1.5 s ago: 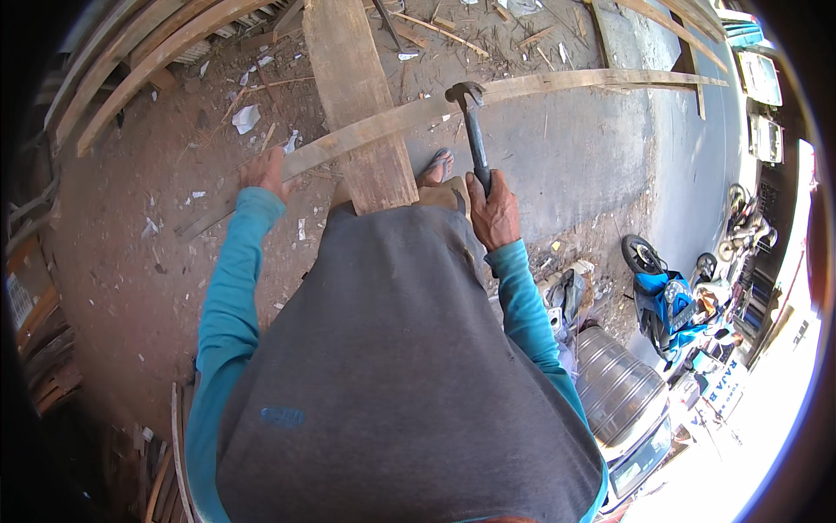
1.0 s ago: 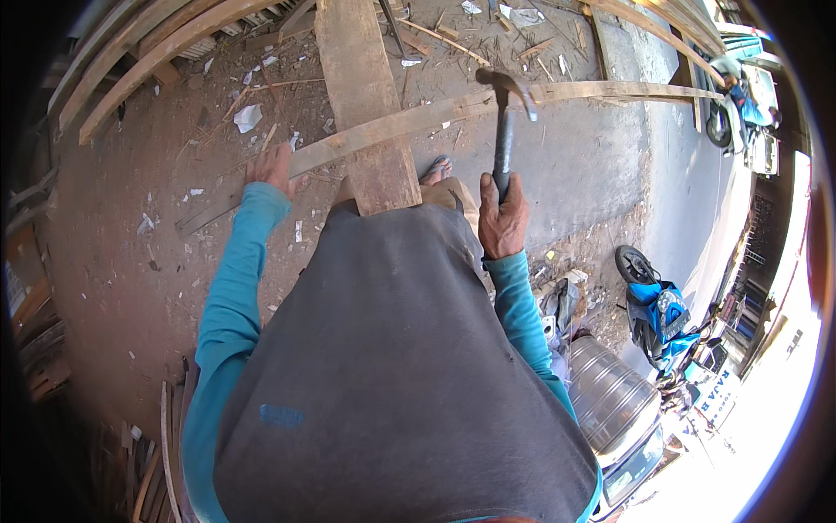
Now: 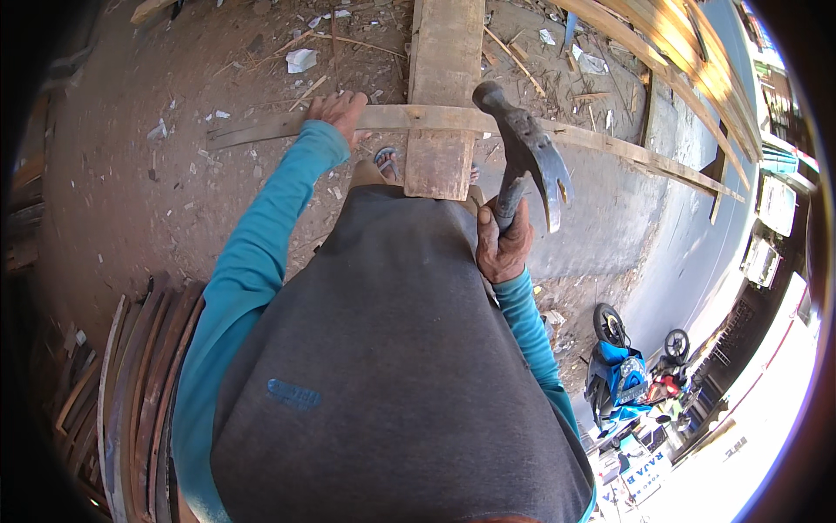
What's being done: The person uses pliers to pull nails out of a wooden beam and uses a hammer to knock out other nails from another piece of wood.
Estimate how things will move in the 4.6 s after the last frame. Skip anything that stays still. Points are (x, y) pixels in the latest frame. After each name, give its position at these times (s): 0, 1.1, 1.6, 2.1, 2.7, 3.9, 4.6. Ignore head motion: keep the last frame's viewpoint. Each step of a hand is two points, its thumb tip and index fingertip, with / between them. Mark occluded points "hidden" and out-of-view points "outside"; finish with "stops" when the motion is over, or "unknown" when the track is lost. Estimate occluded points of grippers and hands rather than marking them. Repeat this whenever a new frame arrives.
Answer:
claw hammer with dark handle: (517, 170) (444, 157) (510, 242) (389, 224) (320, 155) (337, 157) (380, 208)
long wooden beam: (555, 132) (551, 131) (544, 124) (545, 125) (513, 124) (509, 118) (492, 107)
left hand: (363, 132)/(356, 106) (365, 129)/(361, 102) (250, 141)/(240, 97) (263, 123)/(251, 90) (271, 131)/(258, 103) (270, 132)/(261, 102) (252, 144)/(245, 112)
right hand: (473, 209)/(489, 190) (450, 201)/(463, 208) (479, 268)/(479, 278) (374, 270)/(391, 266) (303, 200)/(322, 203) (312, 190)/(330, 202) (352, 236)/(356, 251)

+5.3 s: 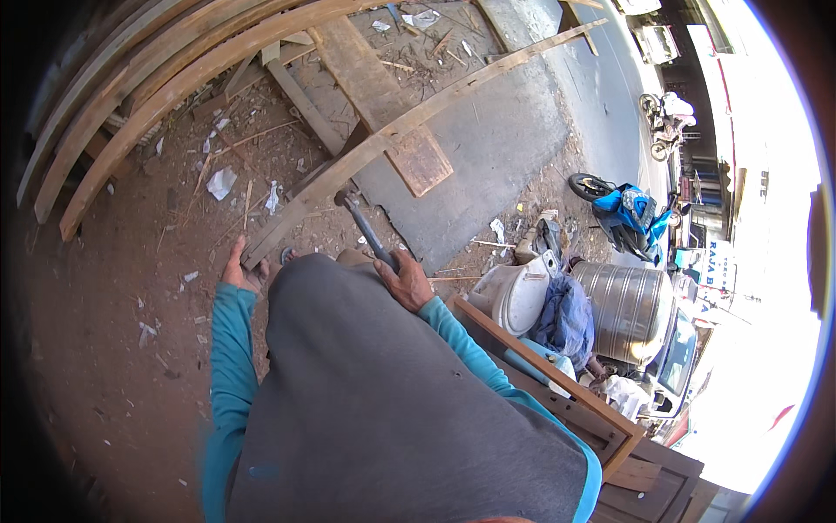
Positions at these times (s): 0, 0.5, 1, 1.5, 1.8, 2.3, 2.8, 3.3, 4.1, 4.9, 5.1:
claw hammer with dark handle: (367, 233) (381, 242) (391, 244) (288, 284) (269, 286) (279, 273) (274, 303) (315, 251) (412, 239) (460, 275) (473, 257)
long wooden beam: (451, 94) (450, 99) (457, 94) (452, 98) (454, 99) (456, 101) (462, 98) (448, 102) (479, 70) (442, 69) (449, 56)
left hand: (237, 235)/(255, 239) (258, 253)/(244, 241) (258, 260)/(237, 238) (269, 255)/(247, 237) (270, 253)/(251, 235) (272, 252)/(251, 232) (264, 246)/(250, 229) (266, 253)/(242, 234) (216, 204)/(210, 204) (274, 190)/(270, 151) (244, 199)/(237, 162)
right hand: (380, 261)/(392, 258) (388, 275)/(399, 269) (398, 281)/(409, 270) (325, 302)/(327, 277) (317, 304)/(313, 281) (334, 290)/(329, 268) (323, 309)/(321, 286) (347, 275)/(360, 260) (412, 272)/(419, 266) (460, 282)/(456, 280) (475, 254)/(467, 246)

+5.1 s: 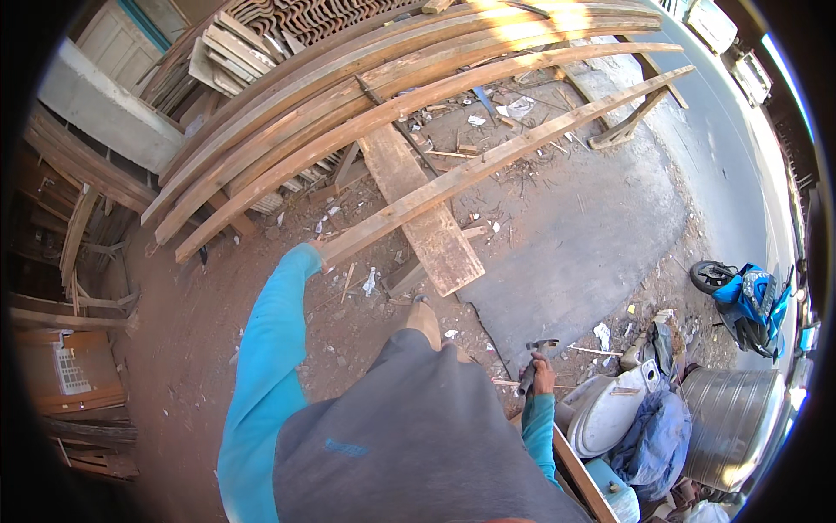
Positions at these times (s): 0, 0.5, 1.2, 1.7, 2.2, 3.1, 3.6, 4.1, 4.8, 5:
claw hammer with dark handle: (532, 363) (559, 216) (574, 123) (588, 110) (594, 111) (594, 102) (597, 119) (595, 120) (599, 91) (632, 78)
long wooden beam: (522, 144) (522, 150) (519, 174) stops
left hand: (313, 280)/(315, 250) (316, 292)/(315, 271) (404, 328)/(369, 323) (469, 305)/(432, 299) (464, 316)/(430, 305) (495, 283)/(478, 282) (519, 301)/(504, 306) (527, 325)/(518, 332) (569, 314)/(567, 321) (577, 293)/(574, 301)
right hand: (532, 360)/(528, 350) (552, 221)/(557, 211) (568, 127)/(567, 118) (591, 107)/(589, 105) (605, 105)/(601, 105) (587, 105)/(587, 98) (598, 129)/(596, 117) (601, 128)/(600, 122) (605, 89)/(603, 90) (628, 66)/(627, 68)

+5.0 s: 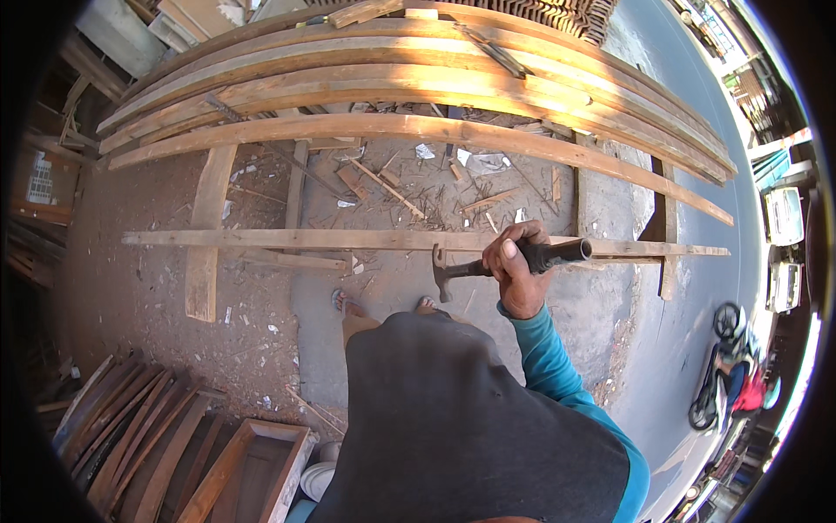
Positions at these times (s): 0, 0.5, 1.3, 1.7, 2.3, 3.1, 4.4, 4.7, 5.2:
claw hammer with dark handle: (494, 265) (599, 267) (587, 269) (588, 284) (587, 279) (268, 245) (128, 215) (71, 232) (93, 234)
short wooden block: hidden (588, 92) (577, 90) (589, 146) (444, 261) (233, 366) (111, 253) (105, 248) (100, 263)
left hand: (347, 392)/(347, 394) (374, 268)/(365, 255) (527, 108)/(529, 84) (519, 168)/(508, 142) (435, 280)/(408, 259) (281, 369)/(265, 367) (145, 264)/(137, 266) (146, 256)/(140, 254) (146, 255)/(141, 252)
right hand: (503, 242)/(509, 240) (600, 251)/(600, 254) (582, 265)/(584, 265) (586, 278)/(587, 276) (585, 258)/(582, 259) (255, 208)/(263, 206) (114, 179)/(124, 180) (58, 212)/(67, 212) (69, 229)/(73, 220)

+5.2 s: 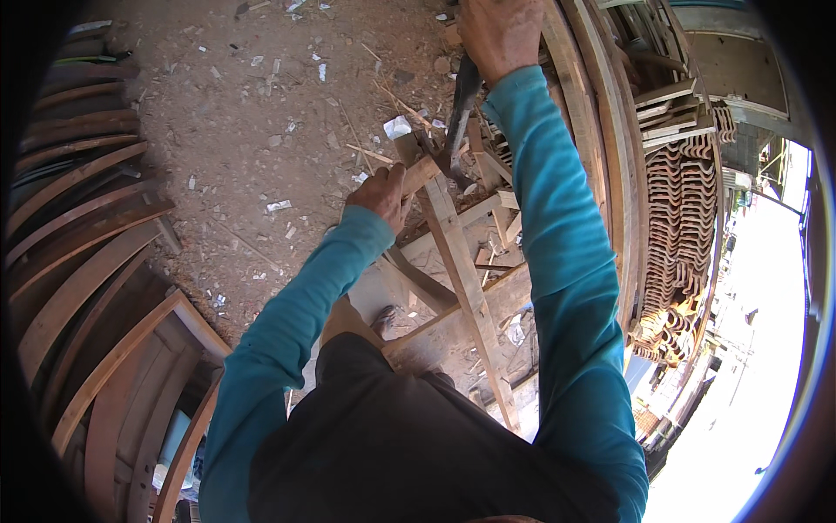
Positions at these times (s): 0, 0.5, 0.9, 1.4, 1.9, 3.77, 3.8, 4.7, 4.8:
claw hammer with dark handle: (462, 98) (447, 95) (479, 105) (545, 238) (535, 252) (561, 296) (565, 299) (517, 463) (519, 464)
short wooden block: (411, 180) (409, 183) (400, 181) (389, 180) (396, 172) (418, 162) (425, 162) (505, 406) (493, 405)
left hand: (406, 198)/(400, 172) (403, 200)/(397, 174) (396, 198)/(391, 168) (380, 202)/(377, 172) (375, 198)/(375, 170) (381, 182)/(416, 146) (387, 181)/(423, 147) (493, 416)/(497, 392) (482, 416)/(482, 394)
right hand: outside outside outside (616, 259)/(588, 266) (594, 284)/(567, 288) (564, 338)/(538, 331) (564, 342)/(539, 336) (538, 452)/(521, 455) (542, 456)/(524, 457)

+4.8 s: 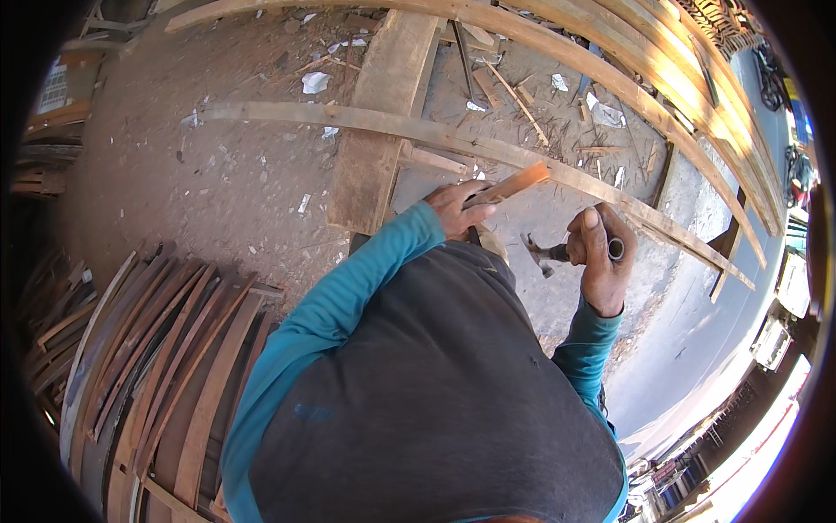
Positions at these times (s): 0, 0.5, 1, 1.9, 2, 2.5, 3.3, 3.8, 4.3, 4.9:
claw hammer with dark handle: (567, 252) (551, 181) (576, 165) (443, 103) (444, 100) (448, 119) (568, 165) (612, 184) (610, 163) (627, 176)
short wooden block: (508, 187) (461, 195) (481, 160) (494, 163) (499, 161) (484, 154) (480, 169) (485, 159) (485, 171) (492, 167)
left hand: (493, 211)/(487, 185) (449, 220)/(437, 196) (482, 191)/(461, 177) (501, 182)/(481, 174) (503, 180)/(482, 173) (493, 170)/(470, 176) (497, 187)/(471, 186) (489, 182)/(466, 185) (498, 180)/(481, 180) (505, 185)/(482, 179)
right hand: (595, 211)/(577, 236) (606, 147)/(582, 166) (620, 109)/(603, 128) (304, 89)/(331, 72) (309, 83)/(327, 63) (306, 84)/(327, 86) (537, 139)/(555, 142) (639, 205)/(636, 197) (606, 137)/(601, 137) (638, 182)/(643, 180)

